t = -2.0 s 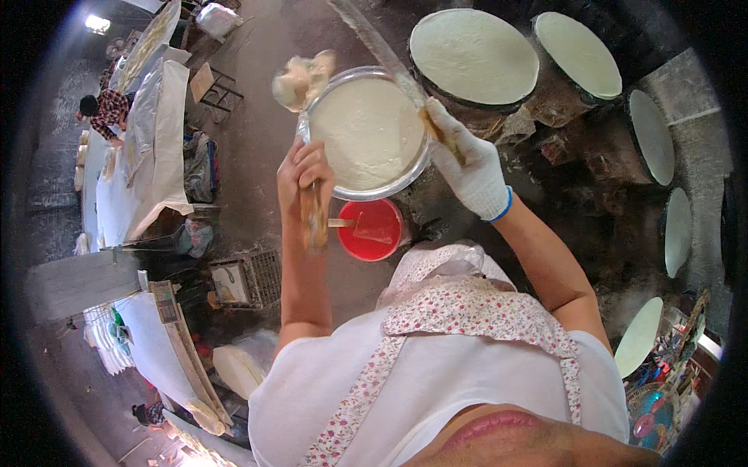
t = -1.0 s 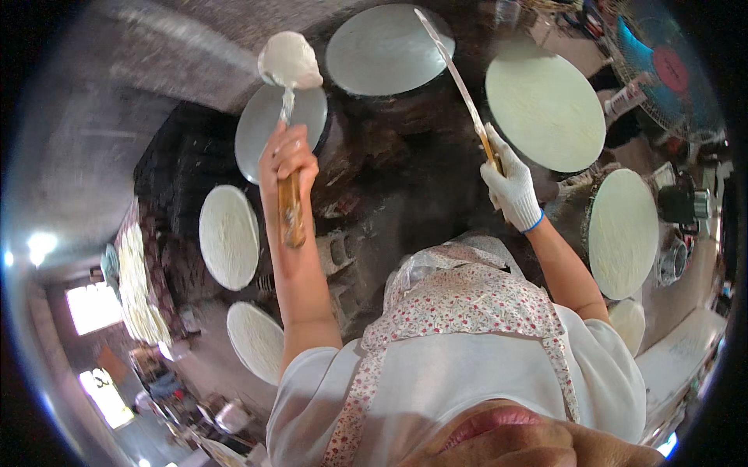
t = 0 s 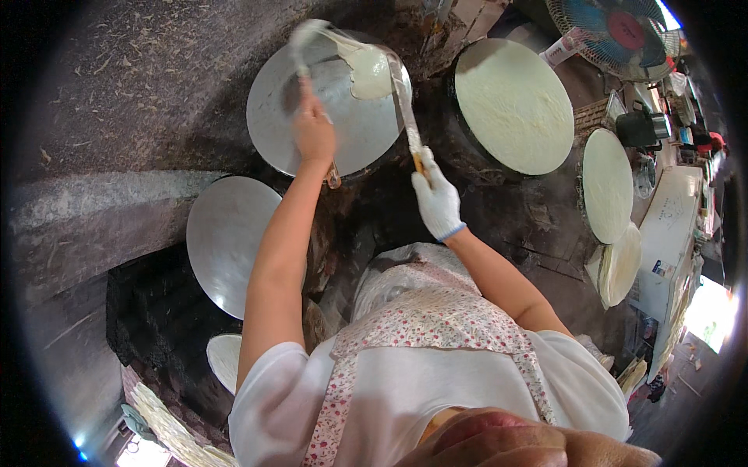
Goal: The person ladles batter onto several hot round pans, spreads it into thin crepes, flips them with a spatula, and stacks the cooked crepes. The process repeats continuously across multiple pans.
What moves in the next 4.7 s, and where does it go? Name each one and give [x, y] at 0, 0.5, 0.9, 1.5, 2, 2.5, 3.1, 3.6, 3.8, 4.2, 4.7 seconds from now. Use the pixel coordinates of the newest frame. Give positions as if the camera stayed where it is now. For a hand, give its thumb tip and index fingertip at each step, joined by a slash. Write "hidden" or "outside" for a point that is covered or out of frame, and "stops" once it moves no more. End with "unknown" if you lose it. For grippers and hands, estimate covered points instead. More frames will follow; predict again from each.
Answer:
metal ladle with wooden handle: [305, 82] [291, 170] [284, 200] [271, 226] [275, 236] [296, 234] [307, 252] [332, 251] [332, 258] [330, 252] [285, 216]
long narrow spatula with wooden handle: [408, 117] [369, 89] [357, 85] [345, 93] [351, 92] [336, 93] [339, 69] [316, 111] [338, 110] [334, 94] [305, 113]
left hand: [313, 101]/[300, 76] [299, 195]/[287, 169] [300, 231]/[283, 202] [290, 255]/[269, 229] [296, 261]/[272, 236] [324, 262]/[293, 241] [336, 268]/[303, 252] [360, 270]/[328, 256] [361, 273]/[326, 262] [356, 268]/[327, 256] [305, 224]/[279, 215]
right hand: [413, 172]/[423, 145] [381, 130]/[387, 112] [376, 118]/[382, 106] [362, 126]/[366, 117] [375, 118]/[375, 111] [363, 114]/[363, 112] [360, 97]/[356, 92] [356, 119]/[353, 111] [370, 113]/[361, 104] [364, 99]/[356, 93] [346, 110]/[350, 104]

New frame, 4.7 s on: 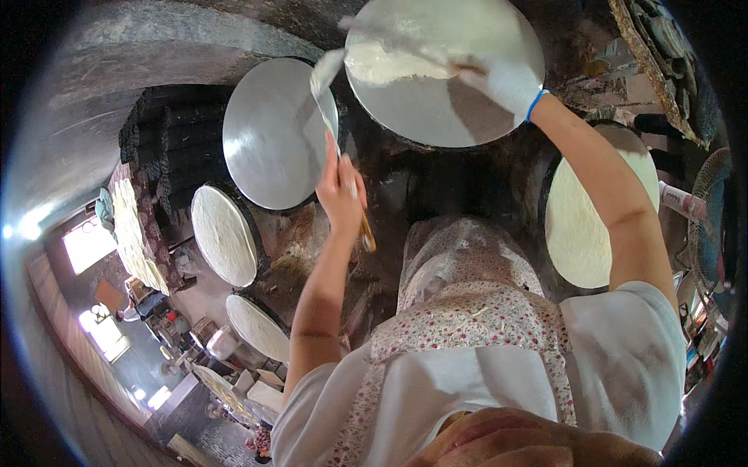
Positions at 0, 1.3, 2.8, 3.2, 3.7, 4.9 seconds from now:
metal ladle with wooden handle: [334, 138] [197, 223] [274, 243] [291, 230] [319, 211] [352, 118]
long narrow spatula with wooden handle: [423, 51] [388, 86] [394, 142] [434, 136] [482, 132] [488, 111]
left hand: [348, 159]/[330, 133] [210, 250]/[214, 203] [284, 274]/[298, 242] [301, 260]/[312, 231] [325, 244]/[339, 216] [340, 135]/[364, 122]
right hand: [466, 80]/[474, 75] [378, 132]/[380, 115] [425, 174]/[426, 151] [453, 179]/[460, 159] [478, 178]/[491, 157] [491, 151]/[500, 134]

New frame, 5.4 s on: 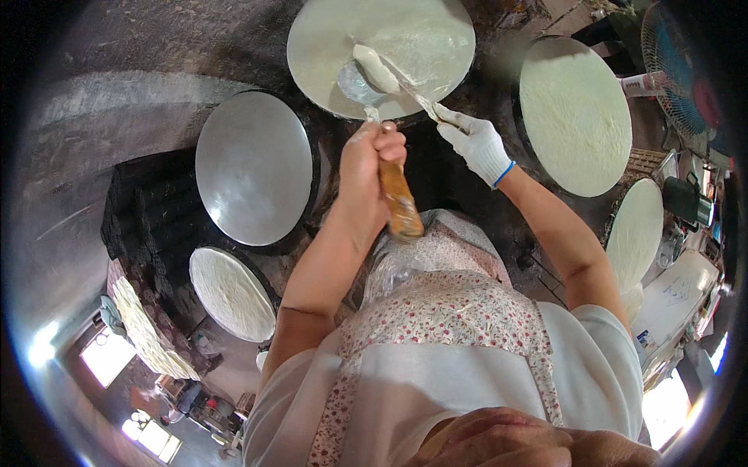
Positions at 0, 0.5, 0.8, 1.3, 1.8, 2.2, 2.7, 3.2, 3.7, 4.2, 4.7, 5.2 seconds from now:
metal ladle with wooden handle: [373, 119] [297, 178] [257, 248] [235, 219] [285, 153] [224, 156] [231, 268] [237, 288] [242, 297] [254, 296] [269, 296] [282, 297]
long narrow spatula with wooden handle: [411, 91] [425, 94] [408, 120] [383, 127] [353, 147] [303, 156] [285, 146] [280, 149] [259, 157] [262, 143] [242, 178] [248, 122]
left hand: [374, 121]/[379, 123] [285, 196]/[309, 162] [251, 268]/[264, 233] [230, 230]/[237, 218] [294, 163]/[285, 148] [232, 161]/[229, 153] [250, 282]/[233, 267] [257, 307]/[240, 292] [261, 313]/[243, 298] [275, 313]/[255, 300] [292, 310]/[271, 299] [306, 311]/[284, 301]
right hand: [443, 127]/[439, 110] [458, 145]/[458, 125] [441, 167]/[442, 145] [412, 179]/[413, 153] [379, 203]/[385, 173] [327, 195]/[324, 167] [309, 175]/[309, 153] [297, 176]/[299, 156] [281, 174]/[280, 155] [288, 156]/[284, 143] [281, 175]/[270, 164] [281, 148]/[272, 140]

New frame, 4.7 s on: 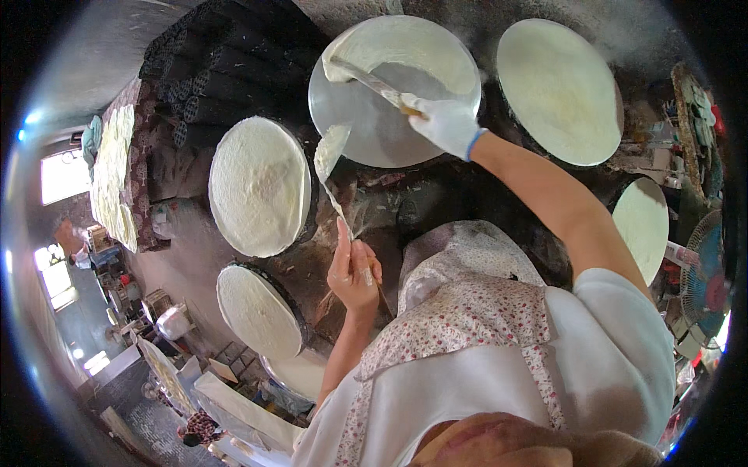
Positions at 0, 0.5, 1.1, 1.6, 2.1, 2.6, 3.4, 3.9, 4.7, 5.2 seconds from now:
metal ladle with wooden handle: [341, 214] [355, 224] [357, 231] [360, 224] [309, 175] [330, 185] [205, 286] [284, 283] [325, 292] [344, 303]
long narrow spatula with wooden handle: [380, 88] [429, 51] [379, 111] [404, 67] [362, 98] [386, 118] [315, 124] [362, 146] [424, 155] [430, 145]
left hand: [358, 244]/[341, 218] [374, 254]/[355, 229] [376, 257]/[357, 233] [375, 253]/[358, 227] [323, 193]/[308, 171] [344, 204]/[331, 184] [234, 312]/[214, 281] [292, 310]/[290, 288] [335, 314]/[338, 296] [360, 325]/[359, 303]
right hand: [422, 115]/[414, 98] [440, 95]/[431, 82] [423, 120]/[412, 109] [429, 105]/[422, 93] [410, 103]/[398, 93] [441, 130]/[426, 117] [325, 162]/[325, 148] [367, 177]/[368, 160] [437, 207]/[431, 188] [462, 180]/[455, 166]

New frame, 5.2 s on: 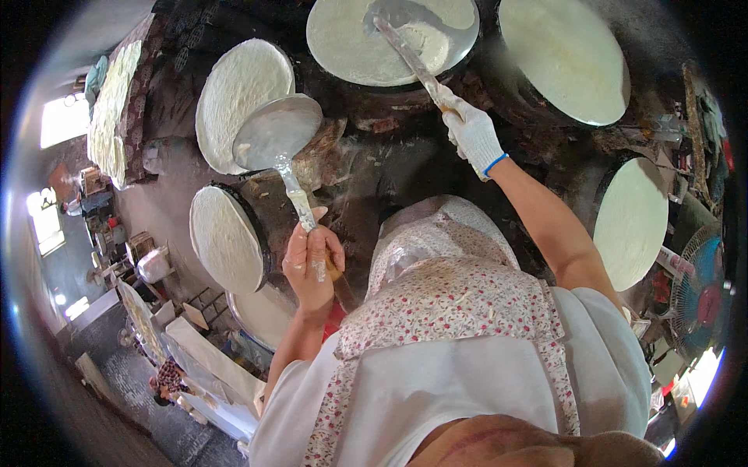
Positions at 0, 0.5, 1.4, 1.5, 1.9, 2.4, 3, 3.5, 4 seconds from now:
metal ladle with wooden handle: [300, 204] [312, 212] [329, 170] [325, 173] [302, 177] [273, 185] [285, 208] [308, 213] [297, 55]
long narrow spatula with wooden handle: [421, 72] [452, 67] [466, 34] [425, 42] [432, 29] [451, 44] [434, 25] [402, 49] [426, 74]
left hand: [314, 231]/[318, 210] [328, 237]/[332, 217] [334, 203]/[345, 187] [332, 203]/[343, 187] [310, 208]/[318, 191] [282, 211]/[291, 195] [294, 232]/[303, 216] [318, 237]/[324, 219] [292, 65]/[306, 59]
right hand: [451, 111]/[444, 98] [460, 121]/[453, 100] [463, 75]/[467, 66] [445, 72]/[447, 66] [451, 63]/[454, 53] [443, 77]/[450, 66] [444, 61]/[447, 56] [432, 76]/[433, 67] [460, 105]/[460, 83]

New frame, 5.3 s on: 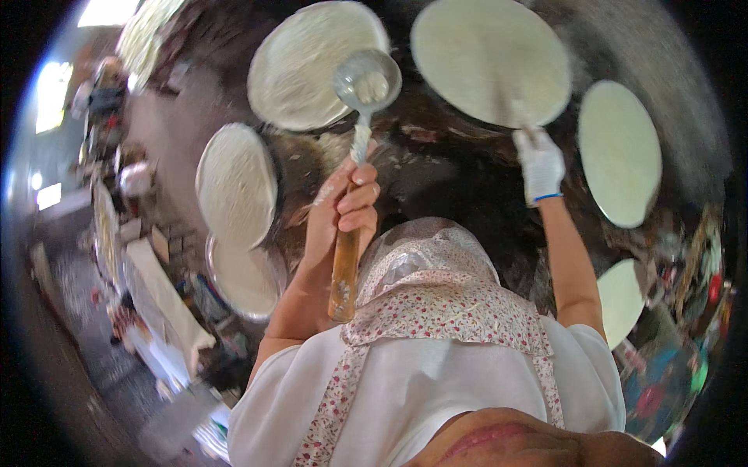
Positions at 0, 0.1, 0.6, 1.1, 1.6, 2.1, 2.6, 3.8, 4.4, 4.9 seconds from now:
metal ladle with wooden handle: [360, 146] [341, 177] [242, 252] [234, 320] [234, 325] [230, 316] [231, 282] [228, 266] [256, 278] [269, 288]
long narrow spatula with wooden handle: [517, 107] [517, 101] [401, 134] [265, 120] [234, 170] [222, 136] [342, 31] [341, 42] [452, 303] outside
thin round cooked crepe: [236, 186] [236, 186] [236, 186] [236, 186] [239, 193] [234, 178] [301, 85] [288, 71] [407, 317] [421, 416]
thin round cooked crepe: [313, 64] [313, 64] [313, 64] [313, 64] [313, 64] [313, 64] [313, 64] [292, 84] [405, 316] [420, 415]
left hand: [342, 161]/[370, 143] [325, 190]/[351, 173] [235, 263]/[247, 247] [233, 331]/[236, 312] [236, 339]/[237, 319] [231, 329]/[233, 310] [229, 297]/[235, 275] [224, 281]/[235, 258] [241, 293]/[267, 275] [249, 287]/[283, 289]
right hand: [515, 140]/[515, 126] [520, 137]/[523, 122] [409, 190]/[411, 160] [296, 151]/[282, 141] [258, 195]/[259, 183] [240, 153]/[241, 145] [347, 62]/[346, 55] [350, 66]/[347, 54] [428, 342]/[436, 341] [394, 451]/[401, 448]

